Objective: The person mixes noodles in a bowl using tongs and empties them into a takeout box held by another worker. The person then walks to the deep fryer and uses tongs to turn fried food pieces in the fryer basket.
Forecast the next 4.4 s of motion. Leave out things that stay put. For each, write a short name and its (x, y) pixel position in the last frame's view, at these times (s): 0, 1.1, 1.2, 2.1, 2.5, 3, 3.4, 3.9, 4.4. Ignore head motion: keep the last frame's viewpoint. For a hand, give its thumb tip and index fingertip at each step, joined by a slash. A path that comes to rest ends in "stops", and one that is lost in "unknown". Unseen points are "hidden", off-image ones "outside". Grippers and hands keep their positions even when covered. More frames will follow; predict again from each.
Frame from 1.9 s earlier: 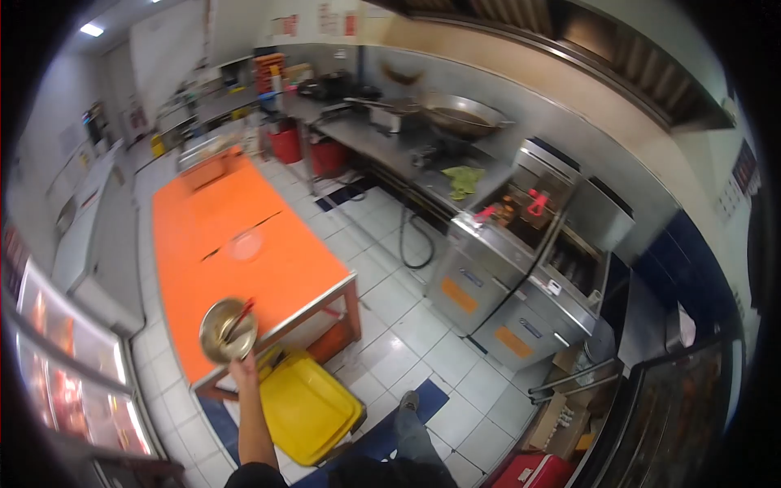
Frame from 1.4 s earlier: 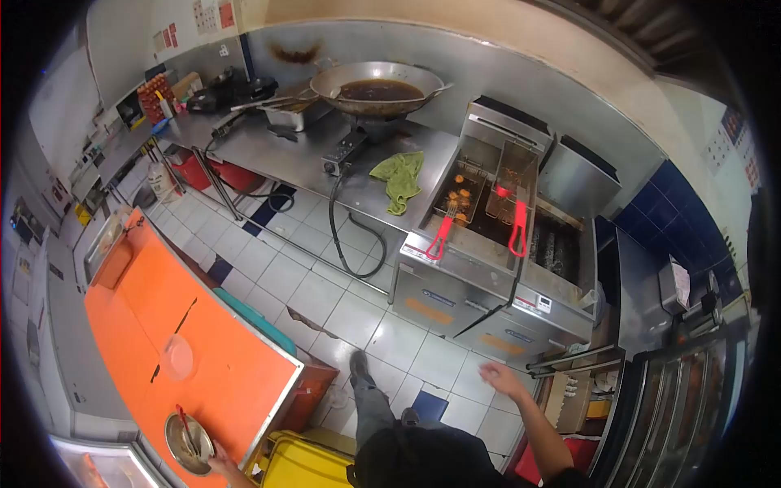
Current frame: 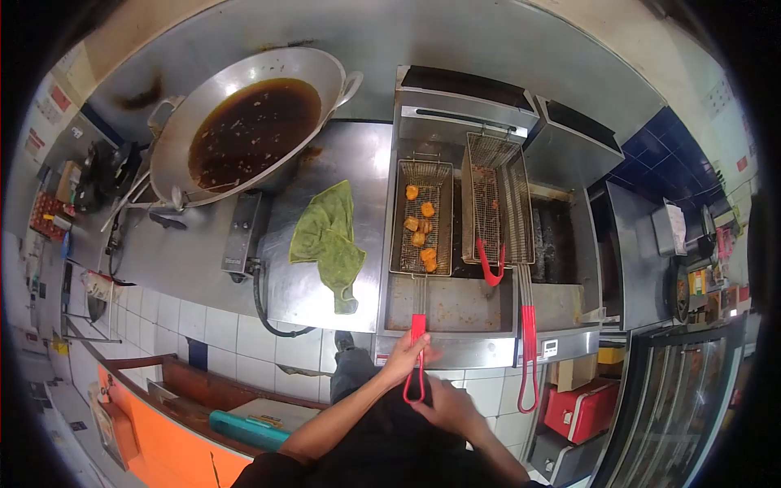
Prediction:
red-handled steel tongs: (489, 238) (473, 207) (442, 228) (431, 240) (426, 212) (428, 227) (429, 224) (440, 233) (435, 218)
right hand: (416, 400)/(428, 377) (499, 237)/(524, 220) (463, 243)/(479, 227) (439, 245)/(440, 230) (439, 228)/(435, 213) (439, 245)/(435, 228) (439, 239)/(440, 228) (449, 231)/(451, 219) (440, 224)/(446, 220)

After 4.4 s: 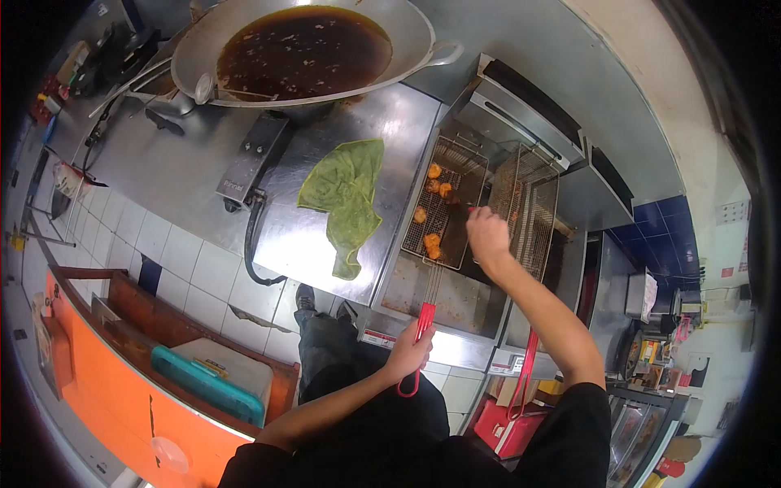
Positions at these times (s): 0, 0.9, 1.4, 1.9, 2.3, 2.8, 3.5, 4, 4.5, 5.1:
red-handled steel tongs: (466, 210) (461, 216) (448, 232) (457, 239) (455, 233) (459, 230) (456, 234) (467, 228) (469, 217) (466, 217)
right hand: (477, 220)/(482, 218) (477, 230)/(478, 223) (466, 243)/(469, 229) (477, 248)/(476, 234) (469, 246)/(474, 233) (474, 246)/(477, 234) (468, 244)/(476, 229) (477, 245)/(486, 230) (481, 231)/(482, 222) (474, 224)/(476, 219)

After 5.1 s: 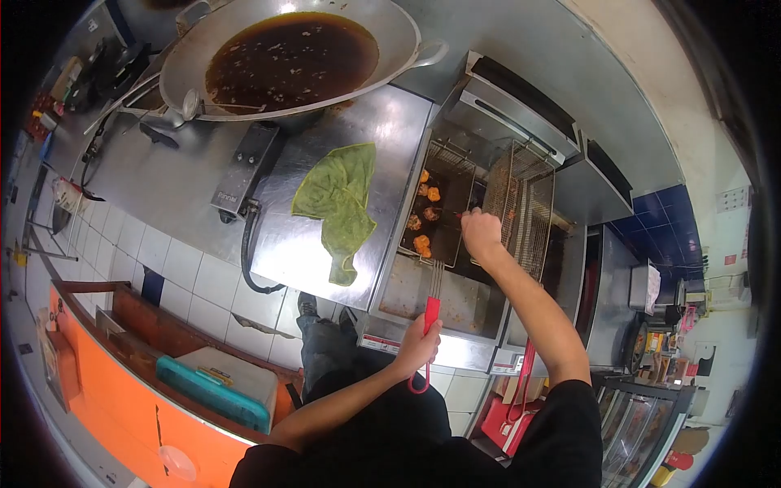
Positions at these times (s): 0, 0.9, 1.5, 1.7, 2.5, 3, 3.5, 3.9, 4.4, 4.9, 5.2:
red-handled steel tongs: (460, 218) (470, 244) (448, 248) (450, 240) (447, 253) (453, 242) (454, 244) (455, 249) (442, 241) (450, 240) (452, 240)
right hand: (469, 225)/(471, 219) (482, 262)/(488, 241) (458, 254)/(460, 250) (466, 249)/(467, 246) (455, 261)/(468, 259) (461, 255)/(473, 250) (461, 249)/(464, 246) (467, 254)/(467, 254) (454, 255)/(455, 251) (464, 251)/(465, 248) (466, 246)/(468, 241)

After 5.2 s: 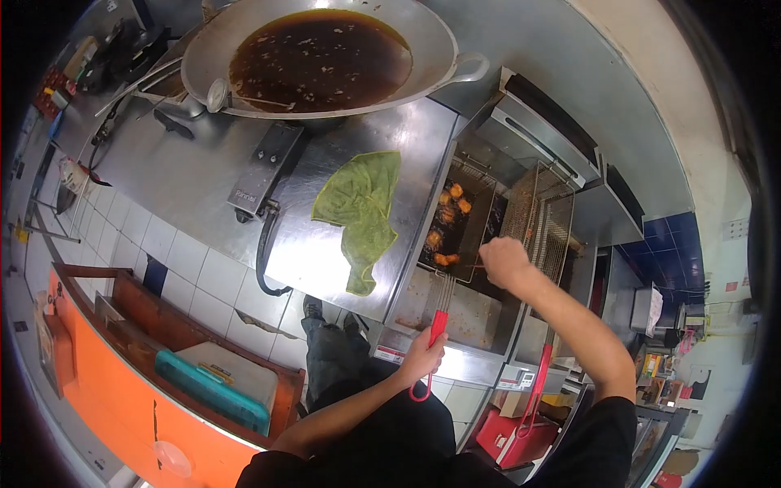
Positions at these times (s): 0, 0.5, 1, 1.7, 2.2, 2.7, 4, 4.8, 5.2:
red-handled steel tongs: (476, 259) (468, 247) (468, 247) (474, 236) (477, 236) (473, 253) (492, 207) (476, 220) (477, 224)
right hand: (489, 266)/(491, 260) (481, 242)/(483, 240) (479, 243)/(484, 245) (487, 236)/(492, 237) (489, 241)/(491, 243) (487, 266)/(485, 260) (494, 233)/(503, 216) (478, 241)/(484, 224) (483, 239)/(485, 232)

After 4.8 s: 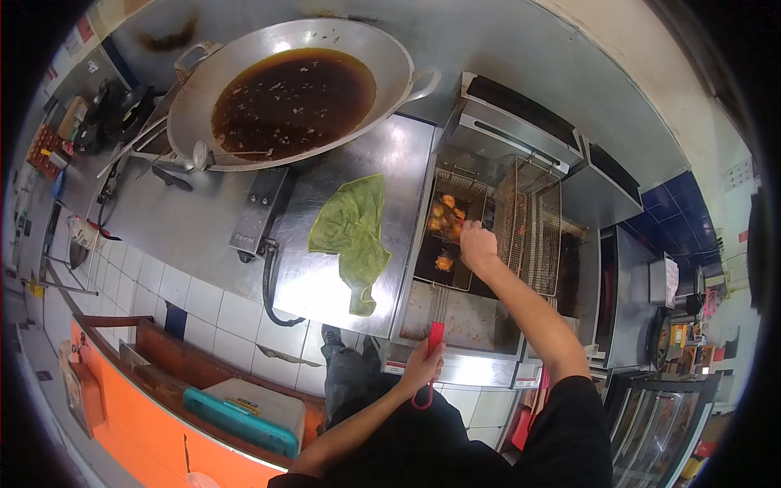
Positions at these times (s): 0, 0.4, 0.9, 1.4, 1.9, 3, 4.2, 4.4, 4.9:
red-handled wire fryer basket with fried pieces: (449, 235) (447, 235) (447, 236) (448, 236) (451, 237) (462, 281) (457, 309) stops
red-handled steel tongs: (463, 227) (462, 231) (466, 236) (472, 230) (473, 229) (475, 282) (489, 302) (487, 298) (477, 288)
left hand: (444, 344)/(442, 348) (445, 344)/(441, 348) (444, 344)/(440, 348) (444, 345)/(440, 350) (456, 346)/(452, 353) (440, 405)/(439, 409) (432, 431)/(429, 430) stops
right hand: (468, 247)/(471, 229) (471, 244)/(472, 237) (474, 246)/(477, 237) (477, 252)/(482, 234) (471, 244)/(480, 232) (487, 289)/(493, 276) (493, 322)/(503, 312) (490, 318)/(498, 308) (484, 301)/(489, 295)

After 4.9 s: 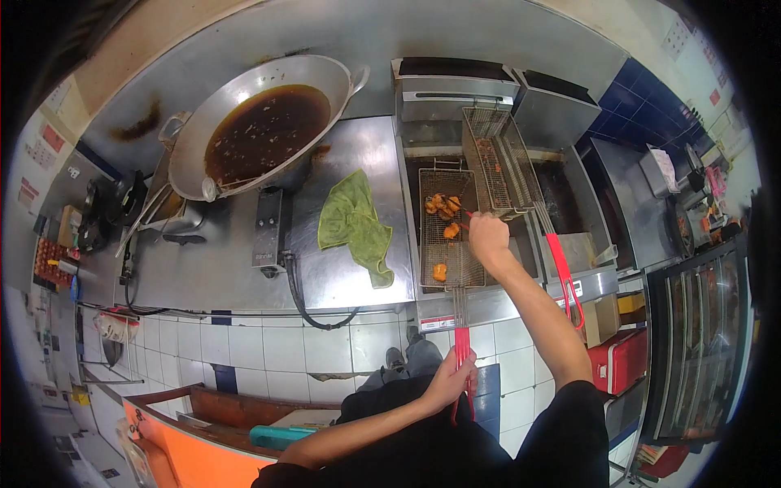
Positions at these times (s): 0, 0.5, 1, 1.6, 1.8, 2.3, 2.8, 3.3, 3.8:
red-handled wire fryer basket with fried pieces: (450, 234) (448, 233) (449, 234) (447, 235) (446, 235) (444, 234) (464, 235) (492, 204) (483, 176)
red-handled steel tongs: (467, 218) (463, 236) (461, 223) (466, 254) (470, 256) (484, 274) (495, 295) (530, 261) (596, 231)
right hand: (478, 227)/(480, 221) (478, 243)/(479, 239) (470, 233)/(472, 225) (489, 265)/(494, 259) (490, 271)/(496, 265) (505, 302)/(517, 284) (512, 327)/(521, 311) (549, 320)/(550, 295) (604, 288)/(605, 268)

